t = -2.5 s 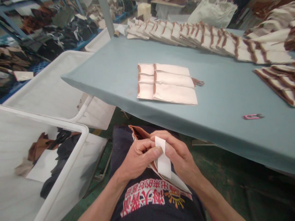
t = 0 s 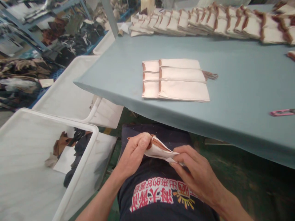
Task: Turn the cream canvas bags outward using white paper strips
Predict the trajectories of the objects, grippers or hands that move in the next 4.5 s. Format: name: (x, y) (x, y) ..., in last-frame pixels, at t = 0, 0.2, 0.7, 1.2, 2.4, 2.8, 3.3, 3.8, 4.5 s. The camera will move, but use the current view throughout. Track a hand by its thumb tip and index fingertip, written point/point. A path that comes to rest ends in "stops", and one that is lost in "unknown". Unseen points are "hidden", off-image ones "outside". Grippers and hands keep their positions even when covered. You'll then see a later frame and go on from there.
cream canvas bag with brown lining: (156, 149) (158, 147) (158, 150) (157, 151) (170, 155) (174, 158) (174, 158) (173, 158) (169, 154)
white paper strip: (172, 160) (173, 159) (170, 164) (170, 164) (173, 166) (177, 165) (191, 157) (186, 155) (174, 147)
left hand: (151, 134)/(155, 150) (156, 145)/(156, 150) (148, 143)/(151, 148) (148, 147)/(155, 150) (172, 149)/(174, 157) (173, 155)/(178, 166) (173, 152)/(180, 157) (173, 151)/(171, 161) (173, 143)/(167, 151)
right hand: (173, 161)/(175, 167) (175, 159)/(175, 165) (173, 164)/(173, 170) (173, 165)/(174, 170) (181, 165)/(179, 172) (181, 165)/(178, 170) (191, 156)/(192, 165) (186, 152)/(185, 163) (176, 142)/(179, 153)

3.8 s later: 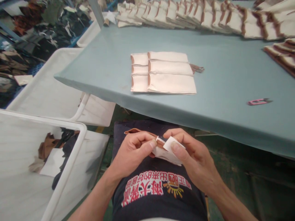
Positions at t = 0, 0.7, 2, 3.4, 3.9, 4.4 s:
cream canvas bag with brown lining: (159, 150) (156, 146) (154, 149) (154, 150) (148, 152) (135, 165)
white paper strip: (171, 145) (161, 139) (157, 139) (157, 148) (147, 143) (149, 160)
left hand: (159, 143)/(158, 153) (159, 135)/(154, 144) (152, 137)/(148, 144) (149, 148)/(150, 148) (141, 141)/(141, 141) (135, 148)/(148, 147)
right hand: (171, 143)/(170, 153) (163, 134)/(165, 144) (156, 138)/(157, 144) (152, 139)/(158, 148) (145, 130)/(150, 138) (146, 142)/(131, 124)

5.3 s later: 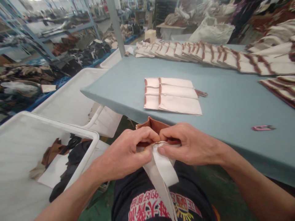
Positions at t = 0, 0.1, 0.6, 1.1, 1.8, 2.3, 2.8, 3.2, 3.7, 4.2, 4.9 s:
cream canvas bag with brown lining: (156, 169) (156, 169) (161, 171) (163, 172) (165, 172) (165, 175) (164, 175) (157, 169) (144, 157) (151, 159) (171, 180)
white paper strip: (166, 167) (164, 163) (168, 166) (172, 168) (176, 171) (175, 176) (174, 177) (165, 160) (158, 163) (166, 166) (180, 170)
left hand: (154, 149)/(159, 150) (153, 148)/(158, 149) (155, 149)/(166, 151) (161, 150)/(170, 151) (173, 153)/(157, 157) (182, 155)/(159, 162) (171, 156)/(152, 157) (162, 146)/(143, 154) (151, 148)/(138, 161) (190, 184)/(176, 201) (184, 169)/(162, 166)
right hand: (161, 148)/(175, 149) (160, 147)/(172, 150) (167, 153)/(172, 153) (169, 143)/(176, 155) (177, 150)/(178, 159) (177, 152)/(178, 160) (173, 149)/(173, 156) (172, 138)/(168, 140) (159, 165)/(171, 178) (205, 160)/(192, 161) (167, 149)/(172, 166)

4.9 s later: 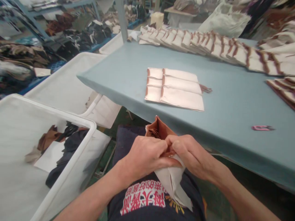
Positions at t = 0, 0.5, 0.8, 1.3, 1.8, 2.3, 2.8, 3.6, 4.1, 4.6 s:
cream canvas bag with brown lining: (170, 172) (189, 170) (197, 170) (185, 168) (177, 164) (170, 160) (168, 162) (169, 168) (168, 168) (159, 163)
white paper strip: (179, 163) (222, 168) (226, 159) hidden hidden hidden hidden hidden hidden hidden
left hand: (183, 162)/(161, 158) (169, 132)/(163, 148) (179, 151)/(175, 157) (181, 150)/(179, 152) (174, 143)/(168, 150) (167, 137)/(165, 147) (166, 137)/(167, 147) (163, 142)/(158, 149) (164, 139)/(155, 146) (154, 139)/(154, 147)
right hand: (169, 141)/(171, 158) (205, 140)/(215, 156) (208, 132)/(210, 145) (198, 148)/(200, 151) (184, 139)/(180, 141) (175, 136)/(172, 141) (175, 135)/(171, 142) (176, 137)/(176, 144) (166, 145)/(170, 142) (155, 141)/(162, 145)

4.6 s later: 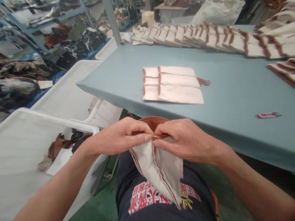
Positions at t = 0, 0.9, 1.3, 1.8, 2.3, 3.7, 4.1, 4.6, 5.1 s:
cream canvas bag with brown lining: (159, 161) (169, 162) (169, 161) (166, 158) (162, 158) (163, 163) (164, 161) (161, 162) (159, 165)
left hand: (151, 138)/(152, 146) (151, 141)/(161, 139) (159, 143)/(164, 142) (164, 136)/(160, 144) (159, 137)/(155, 143) (166, 138)/(161, 141) (169, 135)/(164, 142) (160, 137)/(161, 144) (157, 136)/(156, 142)
right hand: (154, 140)/(161, 143) (168, 143)/(166, 147) (168, 141)/(171, 145) (169, 134)/(169, 142) (170, 132)/(170, 142) (178, 127)/(176, 133) (172, 136)/(175, 134) (169, 134)/(169, 139) (166, 133)/(166, 138)

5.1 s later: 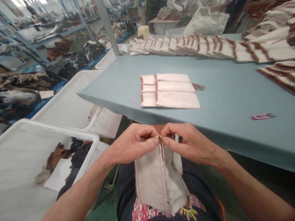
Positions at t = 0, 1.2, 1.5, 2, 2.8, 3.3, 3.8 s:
cream canvas bag with brown lining: (159, 172) (160, 168) (165, 164) (165, 166) (160, 177) (166, 156) (169, 154)
left hand: (156, 143)/(155, 149) (155, 135)/(154, 143) (159, 140)/(162, 143) (155, 144)/(162, 144) (164, 157)/(158, 163) unknown
right hand: (164, 139)/(165, 144) (166, 140)/(167, 144) (171, 143)/(171, 146) (172, 144)/(172, 149) (167, 153)/(176, 162) (170, 147)/(173, 152) (175, 143)/(179, 147)

